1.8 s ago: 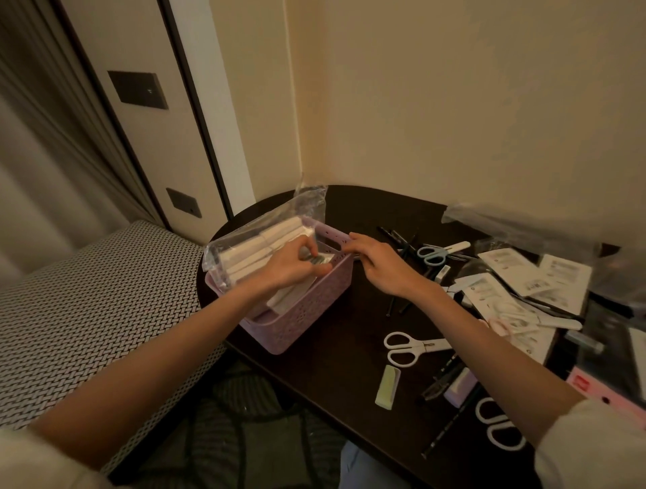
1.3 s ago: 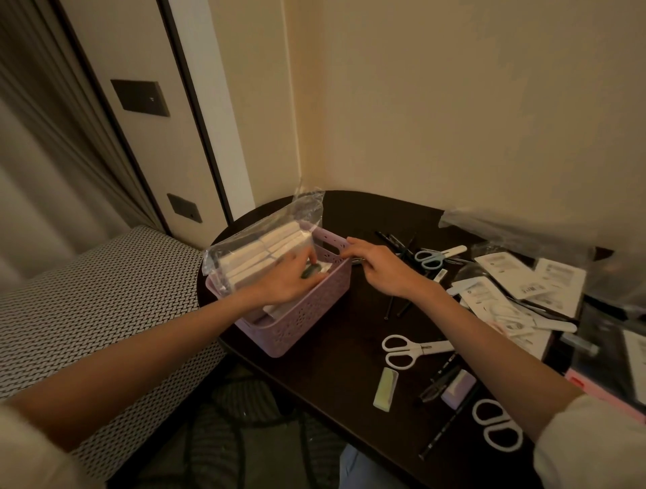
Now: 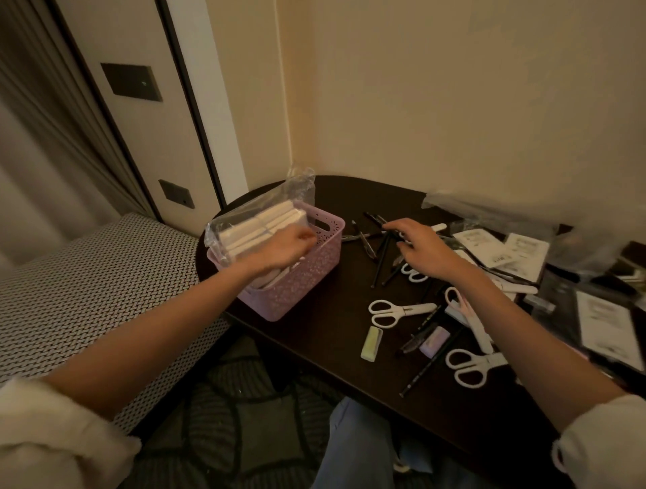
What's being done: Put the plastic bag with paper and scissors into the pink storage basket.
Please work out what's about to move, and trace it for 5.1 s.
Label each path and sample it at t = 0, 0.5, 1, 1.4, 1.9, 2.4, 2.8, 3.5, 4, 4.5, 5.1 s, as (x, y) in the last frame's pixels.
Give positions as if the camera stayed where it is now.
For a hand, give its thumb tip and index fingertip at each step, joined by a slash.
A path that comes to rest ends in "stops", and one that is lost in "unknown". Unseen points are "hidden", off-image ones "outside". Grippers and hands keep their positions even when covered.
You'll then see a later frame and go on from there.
white capped scissors: (398, 312) (398, 312) (408, 307) (436, 275) (515, 300) (624, 323) (625, 325) (546, 308) (512, 336) (547, 325) (516, 296)
clear plastic bag with pink header: (555, 311) (555, 311) (555, 311) (555, 311) (555, 311) (561, 323) (523, 315) (494, 361) (485, 387) (439, 372) (425, 382)
left hand: (314, 238)/(321, 241) (399, 305)/(400, 284) (408, 306)/(406, 298) (444, 271)/(438, 258) (520, 290)/(515, 291) (554, 311)/(535, 321) (512, 290)/(516, 291) (491, 313)/(491, 289) (465, 296)/(475, 286) (431, 285)/(435, 287) (429, 298)/(434, 295)
right hand: (399, 241)/(383, 226) (469, 294)/(462, 272) (470, 319)/(471, 287) (467, 311)/(479, 272) (519, 308)/(511, 297) (631, 326)/(627, 318) (620, 324)/(612, 320) (551, 314)/(536, 304) (510, 341)/(508, 332) (533, 332)/(545, 318) (495, 290)/(511, 284)

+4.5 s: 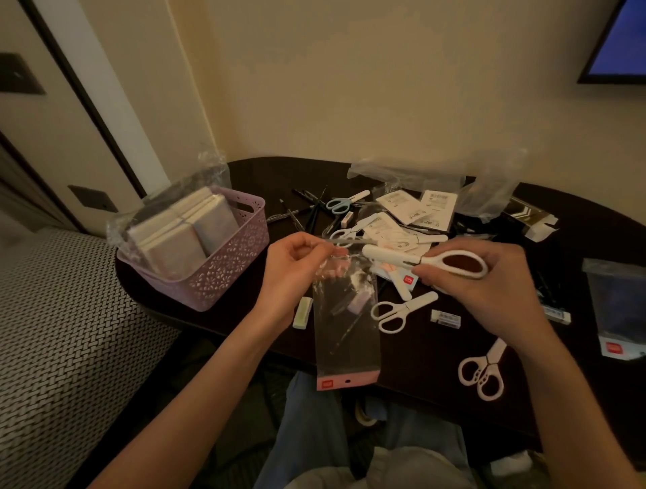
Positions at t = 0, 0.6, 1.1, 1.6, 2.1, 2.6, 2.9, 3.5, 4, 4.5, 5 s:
white capped scissors: (422, 261) (394, 240) (384, 234) (375, 258) (354, 279) (348, 315) (347, 303) (355, 303) (342, 306) (322, 301) (263, 232)
clear plastic bag with pink header: (346, 323) (336, 334) (333, 331) (342, 322) (351, 326) (345, 325) (342, 310) (351, 315) (336, 317) (315, 314) (254, 240)
left hand: (334, 245)/(337, 247) (334, 257)/(339, 254) (336, 260)/(341, 257) (341, 256)/(348, 252) (331, 247)/(344, 245) (328, 245)/(339, 243) (325, 238)/(337, 235) (339, 256)/(328, 260) (333, 261)/(316, 259) (308, 252)/(287, 253) (247, 244)/(264, 228)
right hand: (413, 269)/(418, 255) (378, 238)/(389, 230) (367, 231)/(377, 217) (362, 248)/(363, 244) (343, 264)/(345, 248) (348, 254)/(348, 245) (363, 265)/(365, 252) (373, 265)/(373, 254) (345, 269)/(345, 261) (344, 266)/(327, 251) (278, 197)/(274, 184)

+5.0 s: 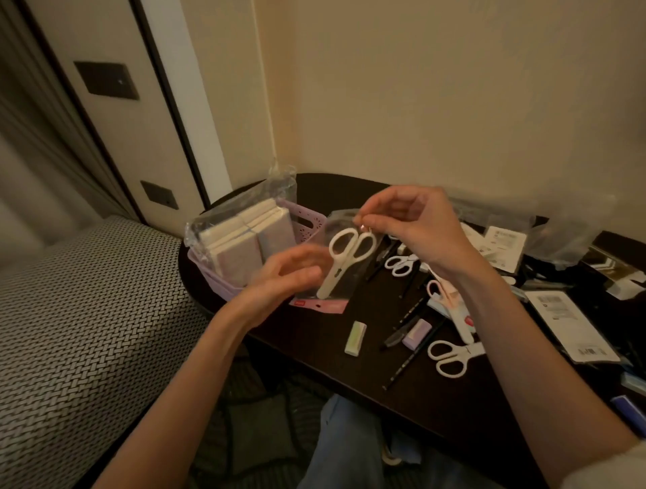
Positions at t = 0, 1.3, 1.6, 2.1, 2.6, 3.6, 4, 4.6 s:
white capped scissors: (345, 257) (283, 246) (277, 256) (274, 267) hidden hidden hidden hidden
clear plastic bag with pink header: (337, 265) (282, 253) (275, 262) (272, 272) hidden hidden hidden hidden
white capped scissors: (461, 355) (461, 355) (461, 355) (461, 355) (461, 355) (468, 349) (458, 329) (445, 195)
plastic bag with white barcode card: (570, 325) (570, 325) (570, 325) (570, 325) (570, 325) (559, 312) (552, 300) (487, 210)
left hand: (330, 269)/(338, 251) (276, 254)/(275, 244) (260, 277)/(272, 259) (253, 279)/(254, 288) (299, 226)/(302, 212) (483, 352)/(470, 338) (480, 314)/(471, 307) (447, 185)/(456, 174)
right hand: (361, 223)/(360, 211) (301, 233)/(298, 228) (287, 235)/(279, 209) (287, 242)/(283, 231) (367, 218)/(369, 207) (548, 321)/(579, 304) (536, 314)/(569, 290) (471, 229)/(494, 201)

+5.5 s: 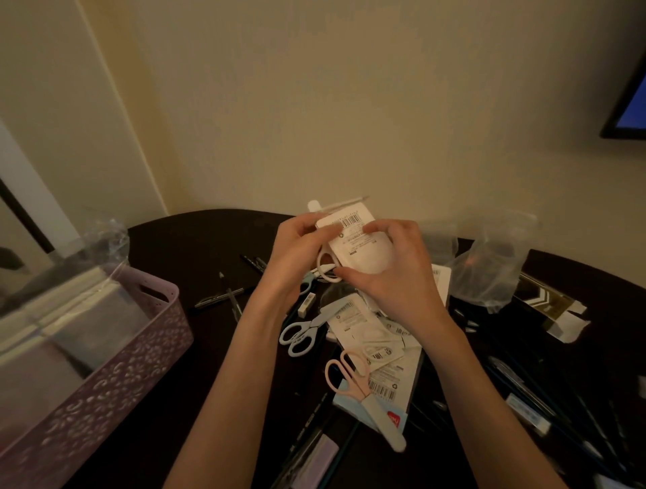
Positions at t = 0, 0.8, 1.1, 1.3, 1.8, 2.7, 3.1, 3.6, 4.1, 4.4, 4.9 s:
white capped scissors: (324, 252) (340, 250) (339, 254) (398, 264) (395, 238) (388, 250) (370, 250) hidden hidden hidden hidden
plastic bag with white barcode card: (358, 242) (383, 266) (382, 265) (355, 256) (319, 294) (364, 303) (365, 298) (356, 286) (368, 281) (370, 289) (372, 296)
left hand: (338, 226)/(345, 221) (349, 212)/(365, 222) (344, 214)/(362, 220) (318, 210)/(331, 216) (326, 236)/(333, 250) (368, 242)/(381, 258) (364, 237)/(382, 243) (342, 222)/(362, 233) (351, 232)/(361, 215) (349, 234)/(355, 225) (345, 241)/(348, 239)
right hand: (333, 270)/(362, 224) (371, 251)/(372, 258) (372, 260)/(372, 271) (400, 249)/(392, 249) (404, 222)/(400, 210) (365, 247)/(376, 228) (364, 241)/(369, 229) (377, 229)/(390, 207) (379, 242)/(380, 231) (390, 236)/(382, 218) (390, 245)/(387, 234)

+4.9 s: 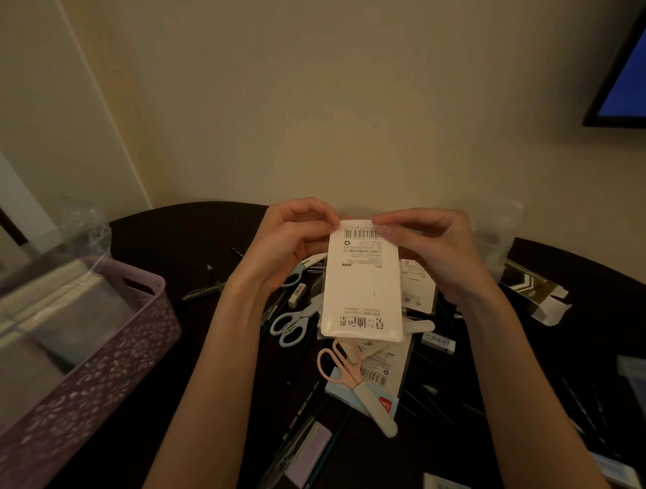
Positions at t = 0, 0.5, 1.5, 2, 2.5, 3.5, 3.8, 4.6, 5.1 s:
plastic bag with white barcode card: (363, 280) (369, 281) (242, 267) outside outside (30, 401) (23, 407) hidden hidden
pale blue capped scissors: (301, 319) (301, 319) (301, 319) (301, 319) (301, 319) (301, 319) (303, 317) (309, 312) (303, 294)
plastic bag with white barcode card: (367, 348) (367, 348) (367, 348) (367, 348) (367, 348) (367, 348) (367, 348) (353, 323) (338, 309)
left hand: (335, 228)/(338, 225) (329, 219)/(342, 230) (250, 229)/(246, 231) outside/(32, 271) (48, 366)/(49, 320) outside outside (310, 320)/(308, 303) (305, 295)/(305, 284)
right hand: (380, 231)/(377, 219) (372, 238)/(377, 228) (286, 215)/(303, 203) (72, 236)/(57, 212) (61, 283)/(65, 309) (96, 344)/(104, 319) (138, 300)/(136, 295) (372, 333)/(375, 308) (351, 320)/(357, 296)

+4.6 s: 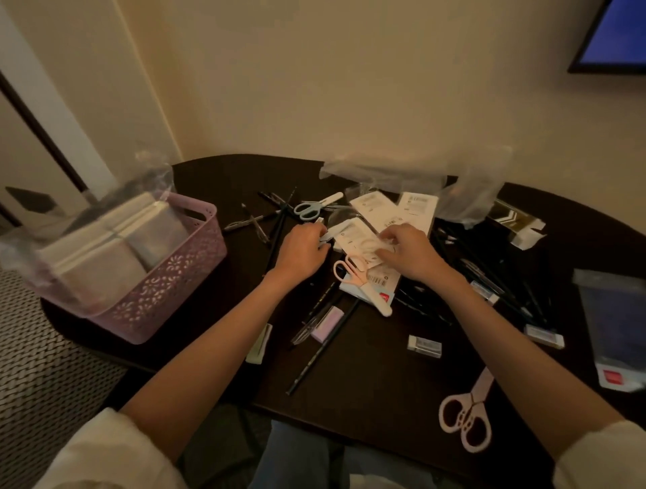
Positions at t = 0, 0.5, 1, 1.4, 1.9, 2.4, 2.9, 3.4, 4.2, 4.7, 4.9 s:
pale blue capped scissors: (326, 237) (321, 222) (321, 203) (313, 204) (289, 196) (300, 199) (312, 216) (357, 183) (363, 206) (350, 197) (346, 192)
plastic bag with white barcode card: (361, 242) (350, 235) (348, 233) (346, 233) (346, 231) (339, 210) (334, 251) (339, 244) (308, 229) (309, 243) (310, 246)
left hand: (327, 242)/(326, 231) (323, 223)/(323, 216) (324, 201)/(317, 195) (319, 202)/(311, 195) (297, 198)/(309, 194) (326, 201)/(328, 204) (329, 209)/(338, 213) (331, 201)/(336, 210) (283, 189)/(293, 191) (303, 196)/(307, 201) (311, 197)/(315, 203)
right hand: (376, 251)/(380, 234) (360, 243)/(365, 226) (341, 235)/(364, 228) (334, 245)/(360, 219) (339, 248)/(351, 211) (328, 234)/(342, 187) (347, 182)/(338, 179) (368, 172)/(358, 176) (350, 203)/(342, 198) (346, 202)/(346, 191) (345, 197)/(353, 189)

